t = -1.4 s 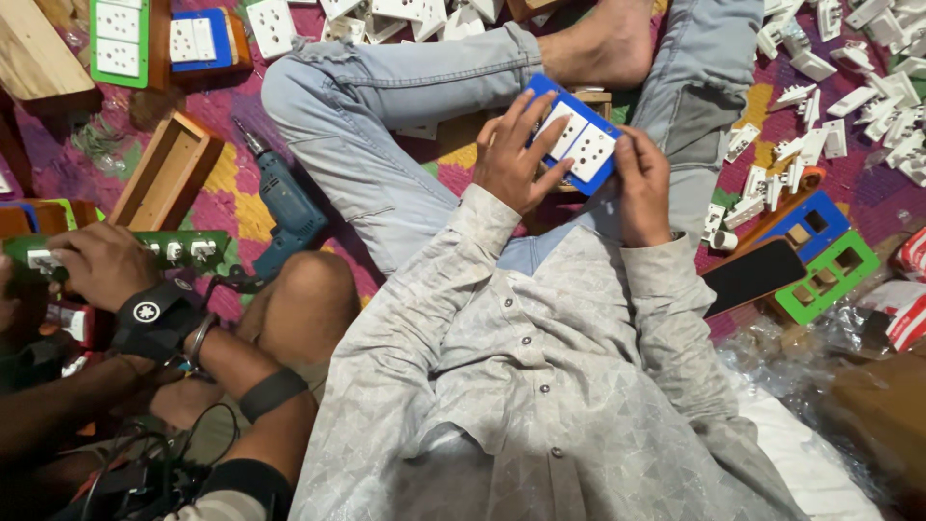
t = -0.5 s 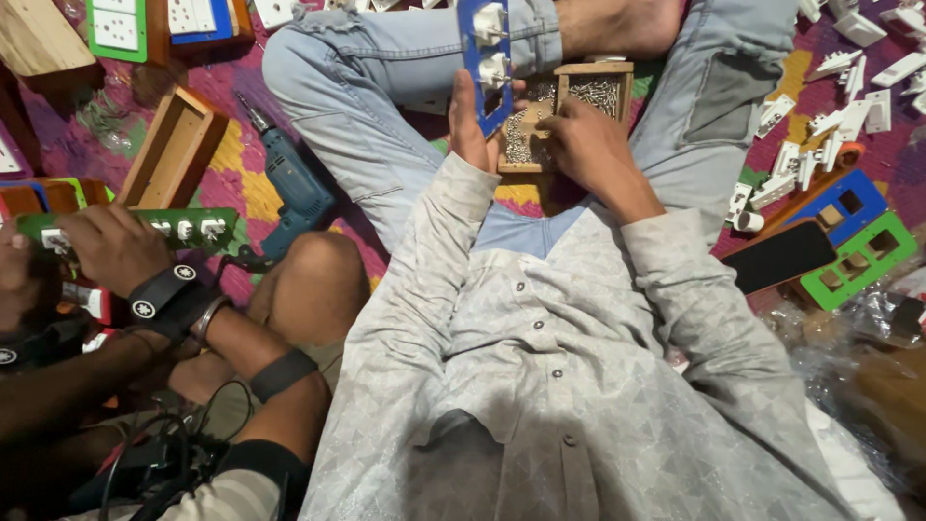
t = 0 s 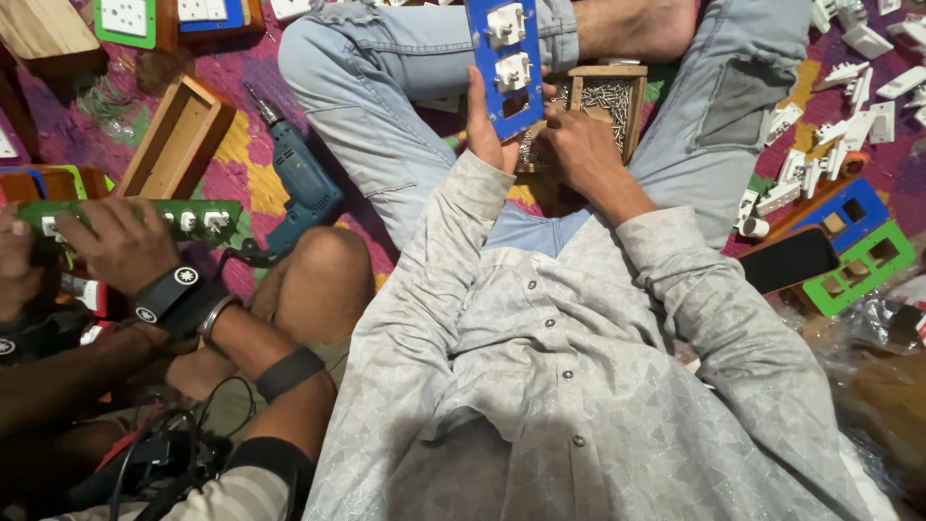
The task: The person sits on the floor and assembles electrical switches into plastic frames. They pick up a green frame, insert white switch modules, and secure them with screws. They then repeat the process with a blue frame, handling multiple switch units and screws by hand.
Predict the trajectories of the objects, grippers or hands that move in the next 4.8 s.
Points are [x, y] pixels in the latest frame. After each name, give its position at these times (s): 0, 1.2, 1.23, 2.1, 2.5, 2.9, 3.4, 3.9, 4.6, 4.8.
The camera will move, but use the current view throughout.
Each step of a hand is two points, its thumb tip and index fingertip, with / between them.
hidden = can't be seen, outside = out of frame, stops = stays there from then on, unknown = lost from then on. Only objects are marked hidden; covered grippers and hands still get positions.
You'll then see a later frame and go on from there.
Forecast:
blue switch plate with two white sockets: [506, 61] [560, 74] [560, 74] [549, 75] [550, 79] [548, 76] [547, 77] [552, 81] [563, 94] [554, 89]
narrow white switch module: [783, 122] [783, 122] [783, 122] [783, 122] [783, 122] [783, 122] [783, 122] [783, 122] [808, 116] [816, 114]
left hand: [464, 71]/[526, 60] [512, 73]/[563, 67] [512, 73]/[565, 67] [501, 76]/[557, 70] [500, 75]/[557, 72] [498, 75]/[559, 73] [499, 76]/[554, 70] [529, 95]/[540, 69] [571, 110]/[562, 86] [568, 106]/[555, 79]
right hand: [546, 158]/[545, 147] [580, 93]/[585, 76] [581, 93]/[586, 75] [569, 115]/[576, 79] [572, 111]/[579, 94] [572, 107]/[585, 95] [576, 112]/[578, 81] [578, 124]/[594, 77] [789, 61]/[785, 49] [786, 123]/[816, 85]

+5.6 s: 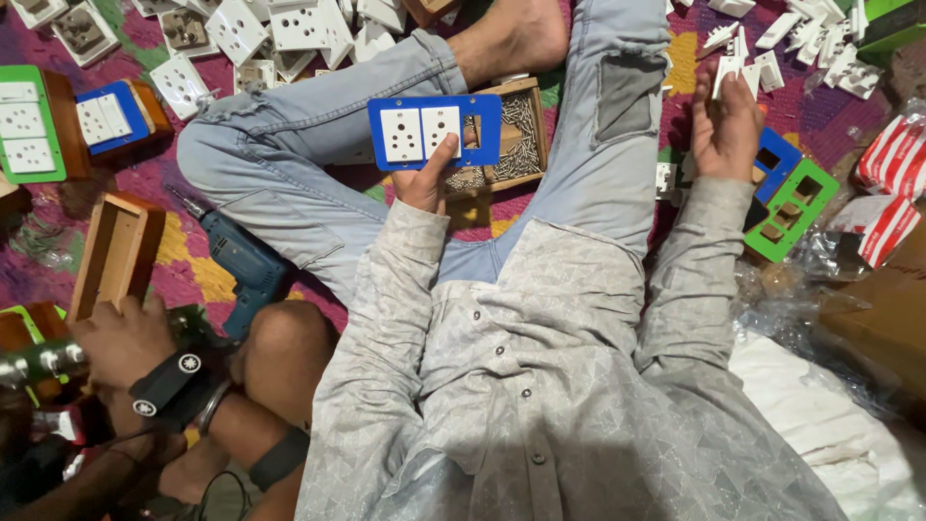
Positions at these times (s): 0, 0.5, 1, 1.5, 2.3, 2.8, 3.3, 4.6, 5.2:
blue switch plate with two white sockets: [434, 132] [442, 126] [443, 130] [450, 135] [435, 142] [426, 142] [424, 144] [460, 157] [459, 146]
narrow white switch module: [728, 75] [553, 111] [509, 131] [487, 131] [470, 142] [463, 143] [464, 147] [490, 164] [497, 154]
left hand: [454, 140]/[443, 123] [457, 139]/[444, 120] [458, 140]/[450, 126] [466, 149]/[460, 135] [462, 154]/[448, 134] [456, 156]/[438, 133] [457, 161]/[440, 139] [489, 170]/[470, 145] [490, 166]/[473, 137]
right hand: [736, 76]/[722, 66] [557, 110]/[562, 88] [501, 140]/[511, 118] [478, 142]/[501, 106] [486, 133]/[493, 104] [500, 154]/[497, 150] [492, 131]/[499, 122] [501, 151]/[508, 141] [505, 144]/[519, 118]

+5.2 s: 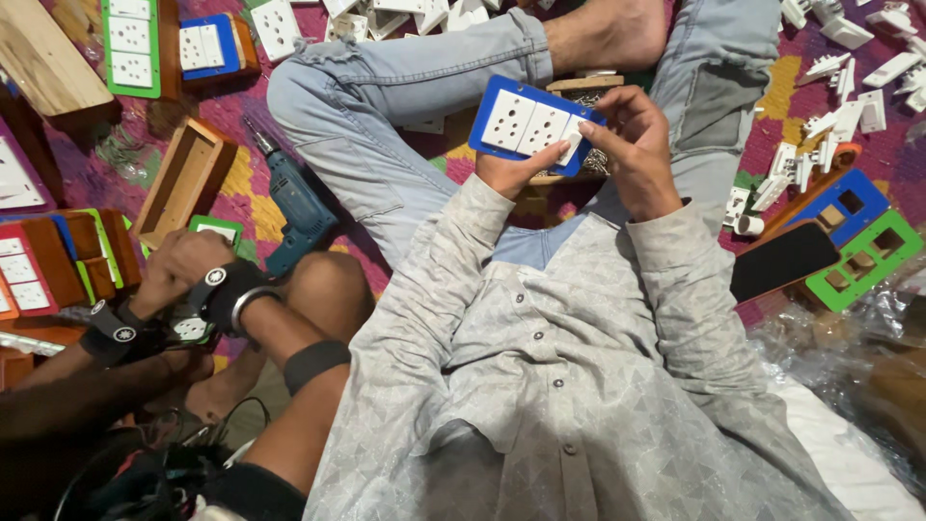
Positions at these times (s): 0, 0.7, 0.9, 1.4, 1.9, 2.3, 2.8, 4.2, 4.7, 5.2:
blue switch plate with two white sockets: [535, 126] [546, 110] [569, 122] [568, 137] [487, 105] [495, 114] [499, 114] [513, 121] [519, 120] [533, 128]
narrow white switch module: [572, 140] [582, 118] [602, 121] [590, 132] [493, 146] [496, 155] [500, 157] [515, 85] [524, 85] [542, 95]
left hand: [563, 151]/[551, 119] [568, 152]/[565, 150] [588, 180]/[568, 161] [572, 177]/[577, 114] [460, 99]/[495, 82] [456, 100]/[509, 90] [461, 101]/[514, 94] [476, 107]/[529, 102] [485, 102]/[539, 99] [499, 108]/[549, 106]
right hand: [585, 129]/[605, 106] [610, 97]/[604, 101] [629, 89]/[622, 93] [617, 90]/[601, 95] [535, 165]/[523, 150] [532, 163]/[529, 154] [526, 160]/[516, 149] [524, 152]/[521, 157] [579, 103]/[580, 90] [563, 106]/[566, 93]

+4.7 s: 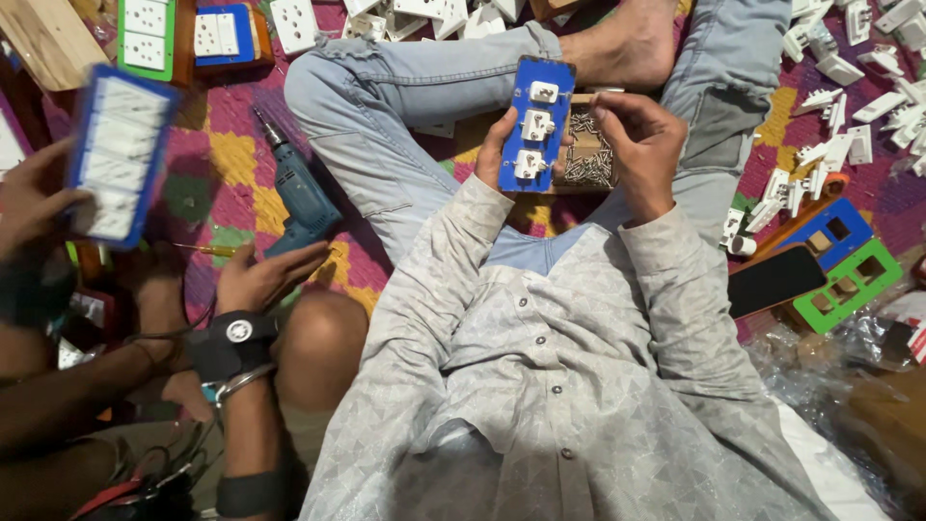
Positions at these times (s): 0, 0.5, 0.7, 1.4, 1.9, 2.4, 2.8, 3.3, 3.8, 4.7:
blue switch plate with two white sockets: [537, 126] [551, 135] [550, 135] [545, 134] [543, 133] [542, 131] [540, 131] [543, 127] [540, 159] [539, 164]
narrow white switch module: [544, 93] [562, 104] [560, 103] [557, 101] [553, 101] [552, 99] [550, 98] [556, 96] [539, 129] [538, 136]
left hand: [506, 106]/[557, 108] [520, 113]/[567, 115] [518, 114]/[564, 112] [514, 112]/[563, 115] [509, 111]/[561, 114] [509, 110]/[563, 114] [507, 110]/[562, 113] [516, 113]/[547, 95] [542, 124]/[537, 110] [543, 128]/[541, 121]
right hand: [600, 112]/[602, 100] [585, 114]/[588, 101] [584, 115]/[586, 103] [571, 127]/[587, 101] [570, 127]/[581, 107] [570, 127]/[584, 113] [565, 130]/[576, 112] [224, 203]/[247, 137] [183, 229]/[212, 143] [182, 233]/[205, 159]

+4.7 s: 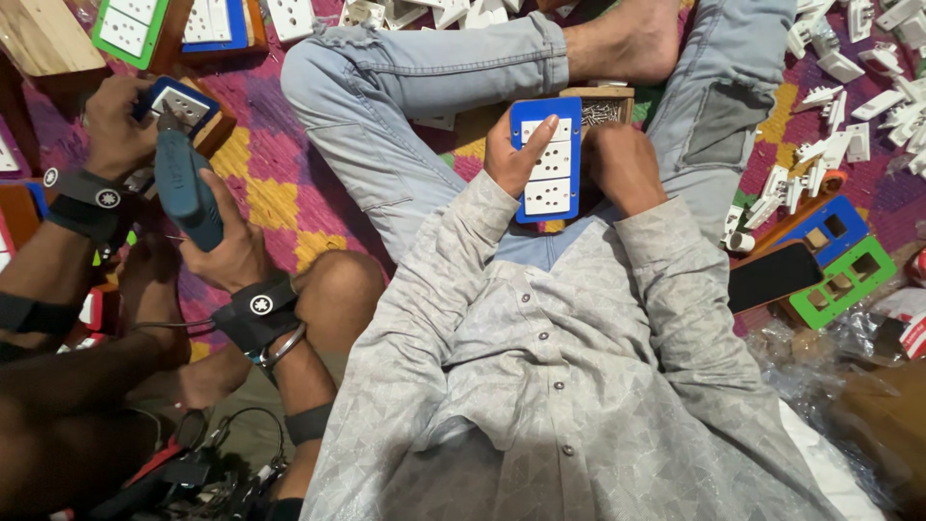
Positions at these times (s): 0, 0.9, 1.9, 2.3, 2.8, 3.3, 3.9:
blue switch plate with two white sockets: [547, 159] [552, 161] [561, 163] [559, 165] [533, 133] [592, 128] [603, 151]
narrow white switch module: [547, 130] [553, 132] [564, 144] [562, 140] [525, 103] [564, 103] [571, 140]
left hand: [552, 122]/[550, 115] [563, 125]/[550, 110] [579, 136]/[568, 117] [575, 131]/[565, 116] [524, 99]/[497, 79] [587, 141]/[576, 89] [605, 193]/[577, 115]
right hand: [180, 228]/[205, 150] [194, 226]/[230, 156] [197, 225]/[239, 156] [191, 227]/[227, 156] [181, 230]/[212, 154] stops

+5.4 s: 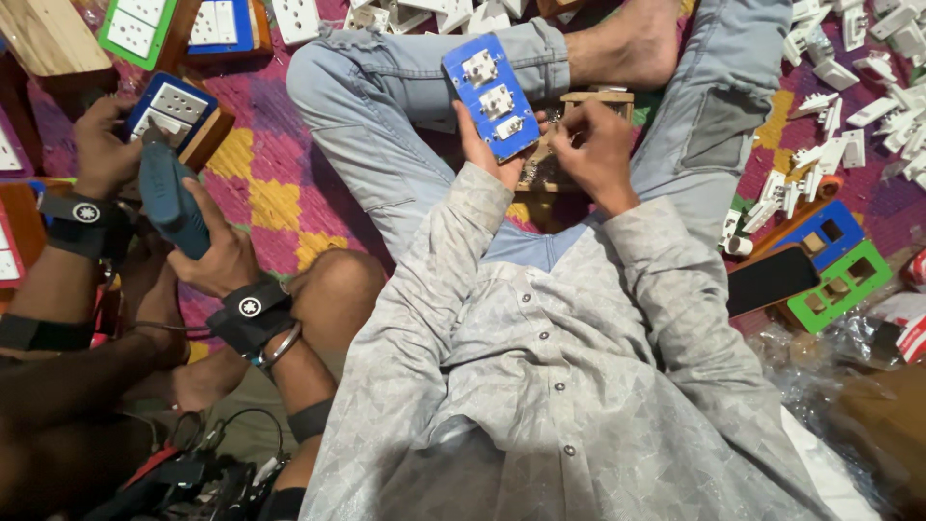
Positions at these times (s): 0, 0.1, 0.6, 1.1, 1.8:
blue switch plate with two white sockets: [492, 95] [493, 96] [504, 94] [515, 94] [489, 86]
narrow white switch module: [508, 127] [510, 127] [518, 129] [526, 131] [505, 124]
left hand: [451, 102]/[518, 97] [452, 102]/[517, 99] [464, 100]/[513, 92] [474, 96]/[519, 83] [455, 105]/[494, 88]

